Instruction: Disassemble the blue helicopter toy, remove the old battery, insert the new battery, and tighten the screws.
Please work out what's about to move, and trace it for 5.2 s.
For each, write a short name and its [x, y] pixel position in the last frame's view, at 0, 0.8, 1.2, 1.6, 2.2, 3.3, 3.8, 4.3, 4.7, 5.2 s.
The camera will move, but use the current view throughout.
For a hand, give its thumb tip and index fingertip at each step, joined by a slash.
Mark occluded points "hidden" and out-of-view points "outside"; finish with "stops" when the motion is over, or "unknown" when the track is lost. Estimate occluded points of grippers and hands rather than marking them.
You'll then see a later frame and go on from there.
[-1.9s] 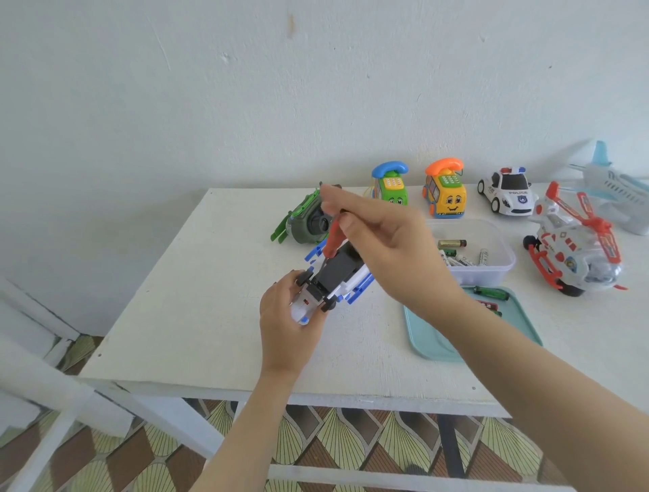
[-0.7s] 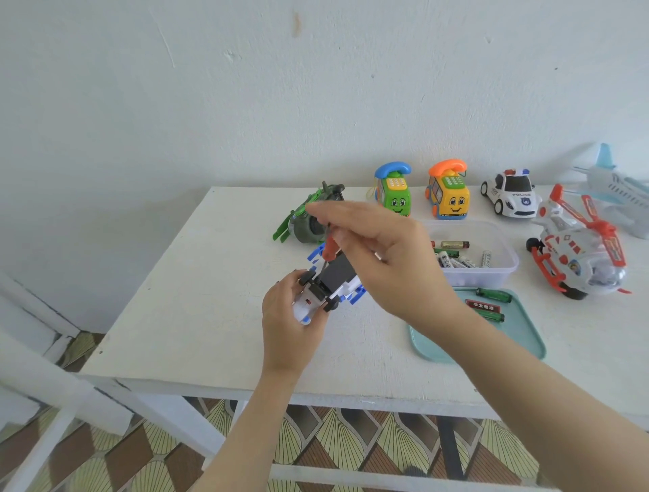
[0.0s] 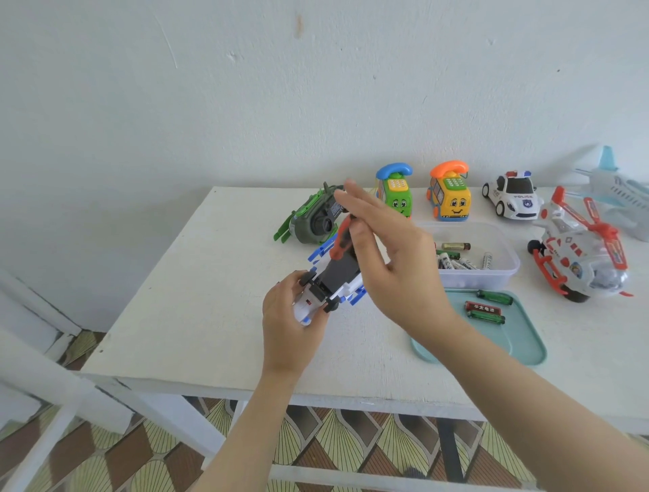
right hand: [357, 221]/[334, 198] [360, 208]/[344, 178] [346, 216]/[339, 170] [348, 224]/[336, 193] [327, 225]/[321, 182] [348, 214]/[334, 178] [332, 219]/[326, 193] [341, 218]/[320, 188] [344, 217]/[337, 183] [337, 230]/[330, 204]

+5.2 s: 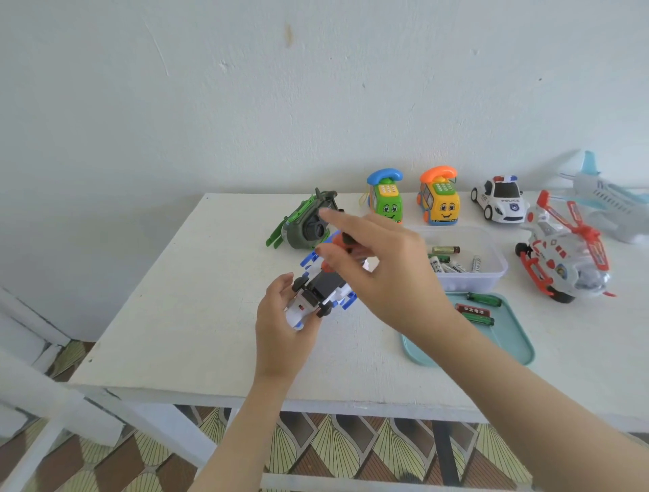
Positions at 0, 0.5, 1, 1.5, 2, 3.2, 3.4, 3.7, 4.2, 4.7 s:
blue and white toy helicopter: [326, 284] [325, 283] [329, 279] [333, 277] [332, 277] [383, 194] [394, 179] [376, 207] [359, 215] [335, 227]
green toy helicopter: [306, 221] [306, 221] [306, 221] [306, 221] [306, 221] [306, 221] [306, 221] [311, 215] [291, 215] [241, 225]
red-handled screwdriver: [331, 261] [334, 264] [361, 267] [445, 310] [436, 315] stops
left hand: [322, 308]/[295, 277] [324, 309]/[296, 277] [322, 311]/[295, 277] [323, 312]/[297, 279] [320, 313]/[294, 275] [294, 163]/[332, 178] [318, 188]/[309, 179] [328, 221]/[289, 206] [301, 217]/[275, 216] [236, 223]/[227, 233]
right hand: [326, 235]/[320, 210] [330, 243]/[325, 215] [359, 244]/[397, 270] [457, 323]/[463, 318] [441, 315]/[443, 295] [391, 227]/[406, 178] [389, 211]/[401, 185] [371, 224]/[374, 223] [365, 240]/[357, 233] [327, 238]/[349, 247]

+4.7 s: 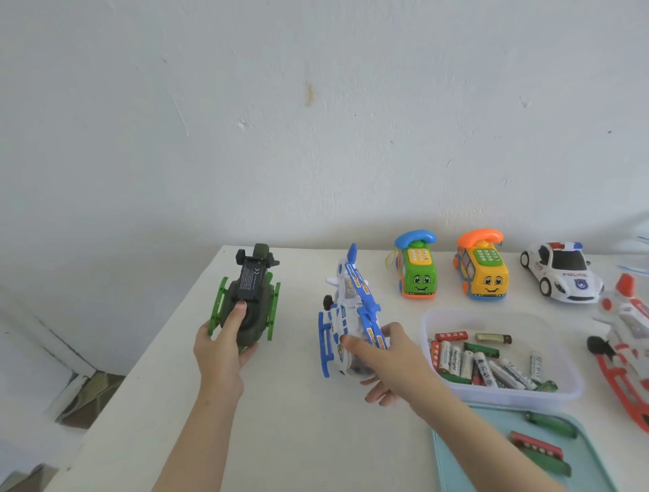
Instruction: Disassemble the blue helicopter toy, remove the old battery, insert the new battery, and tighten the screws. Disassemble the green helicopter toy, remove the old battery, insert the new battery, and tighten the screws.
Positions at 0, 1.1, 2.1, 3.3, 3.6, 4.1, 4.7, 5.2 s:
blue and white toy helicopter: [352, 320] [331, 322] stops
green toy helicopter: [248, 299] [239, 318] [246, 313] [352, 459] [347, 435] [349, 435] [350, 441] [347, 447]
red-handled screwdriver: [486, 453] [486, 453] [486, 453] [486, 453] [486, 453] [478, 434] [355, 386] [333, 393]
left hand: [240, 304]/[232, 309] [223, 330]/[224, 327] [232, 352]/[234, 314] outside/[315, 433] [326, 484]/[320, 437] [321, 468]/[312, 437] [325, 474]/[315, 440] [326, 476]/[290, 393]
right hand: [341, 336]/[369, 342] [321, 322]/[349, 335] [234, 323]/[251, 305] [335, 411]/[355, 424] [471, 418]/[482, 423] [476, 430]/[510, 446] [353, 377]/[353, 343] [329, 383]/[316, 348]

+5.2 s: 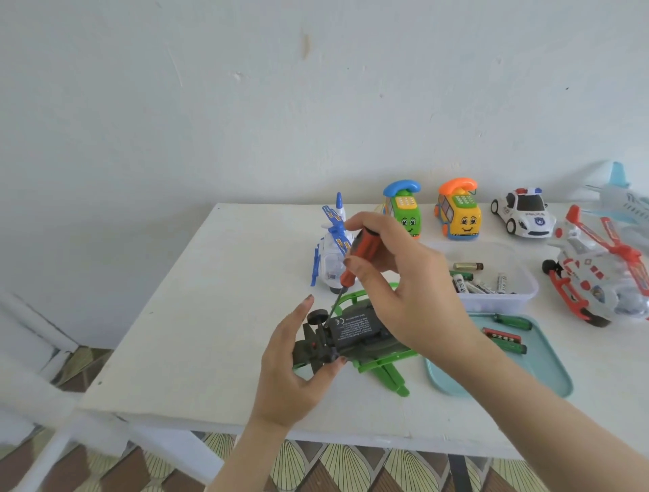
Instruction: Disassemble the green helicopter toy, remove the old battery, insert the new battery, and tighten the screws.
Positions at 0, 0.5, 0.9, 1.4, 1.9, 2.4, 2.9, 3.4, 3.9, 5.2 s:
green toy helicopter: [357, 333] [353, 334] [356, 334] [357, 332] [358, 332] [356, 331] [352, 337] [353, 335] [356, 333] [252, 297]
red-handled screwdriver: [353, 269] [341, 273] [335, 274] [332, 275] [335, 274] [329, 271] [316, 269] [338, 267] [347, 275] [287, 332]
left hand: [342, 353]/[307, 295] [342, 351]/[313, 297] [340, 351]/[314, 298] [339, 351]/[314, 297] [339, 351]/[313, 296] [339, 350]/[311, 296] [339, 351]/[313, 297] [341, 350]/[312, 295] [340, 354]/[329, 321] [240, 322]/[225, 312]
right hand: [351, 258]/[342, 228] [340, 266]/[325, 231] [318, 248]/[319, 216] [317, 255]/[311, 227] [307, 257]/[311, 214] [319, 235]/[309, 210] [291, 255]/[291, 226] [315, 246]/[315, 197] [324, 243]/[333, 224] [282, 338]/[292, 337]

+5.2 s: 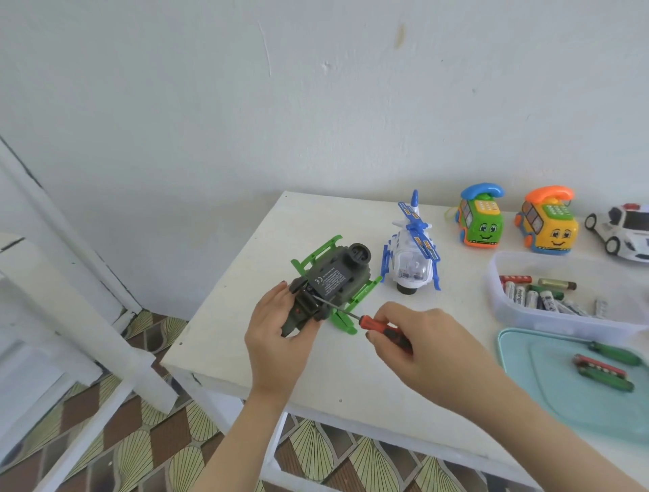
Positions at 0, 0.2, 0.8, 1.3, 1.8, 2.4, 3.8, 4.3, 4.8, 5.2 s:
green toy helicopter: [330, 284] [330, 279] [327, 276] [337, 242] [458, 164] [571, 199] [569, 203] [576, 204] [579, 216] [593, 215]
red-handled screwdriver: [369, 324] [380, 311] [394, 280] [431, 264] [552, 237] [628, 275] [639, 270] [648, 256] outside outside
white AA battery: hidden [573, 204] [573, 204] [573, 204] [573, 204] [573, 204] [573, 204] [573, 204] [581, 269] hidden
left hand: [317, 307]/[302, 295] [319, 304]/[308, 285] [322, 301]/[313, 291] [318, 261]/[303, 251] [428, 185]/[421, 164] [542, 207]/[540, 184] [539, 211]/[539, 191] [546, 220]/[549, 190] [550, 220]/[555, 201] [552, 230]/[564, 200]
right hand: [367, 329]/[375, 329] [376, 321]/[389, 328] [390, 282]/[407, 304] [430, 267]/[434, 289] [558, 241]/[546, 264] outside/[624, 294] [645, 266]/[636, 285] outside/[646, 277] outside outside/[643, 273]

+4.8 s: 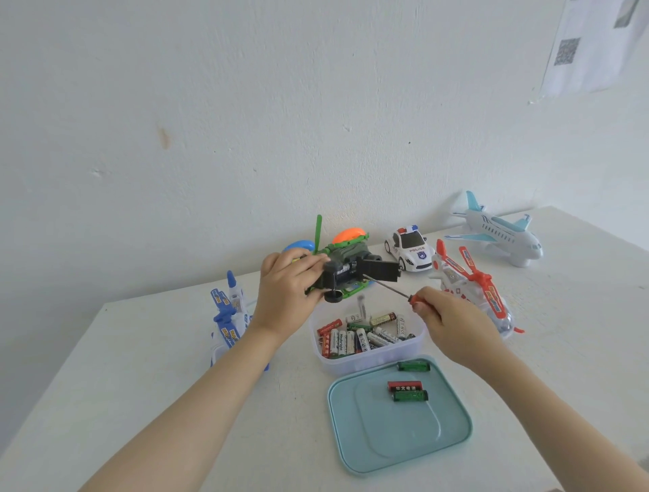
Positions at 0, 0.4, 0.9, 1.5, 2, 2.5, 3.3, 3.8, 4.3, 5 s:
green toy helicopter: [343, 266] [353, 261] [348, 255] [346, 259] [347, 266] [343, 258] [343, 257] [332, 257] [336, 260] [275, 235]
red-handled screwdriver: [414, 300] [396, 297] [368, 303] [375, 308] [385, 315] [378, 303] [374, 301] [356, 309] [369, 314] [345, 325]
white AA battery: [344, 269] [344, 269] [344, 269] [344, 269] [344, 269] [344, 269] [344, 269] [344, 269] [356, 277] hidden
left hand: [324, 276]/[324, 258] [333, 281]/[329, 256] [325, 276]/[323, 253] [328, 280]/[320, 255] [319, 276]/[325, 262] [323, 276]/[314, 253] [326, 266]/[311, 249] [318, 275]/[310, 257] [315, 264]/[319, 262] [266, 256]/[246, 253]
right hand: [415, 297]/[413, 304] [396, 291]/[395, 300] [363, 299]/[382, 326] [371, 306]/[389, 331] [384, 309]/[400, 338] [373, 303]/[395, 327] [369, 299]/[390, 324] [358, 307]/[360, 332] [373, 315]/[369, 345] [349, 328]/[348, 347]

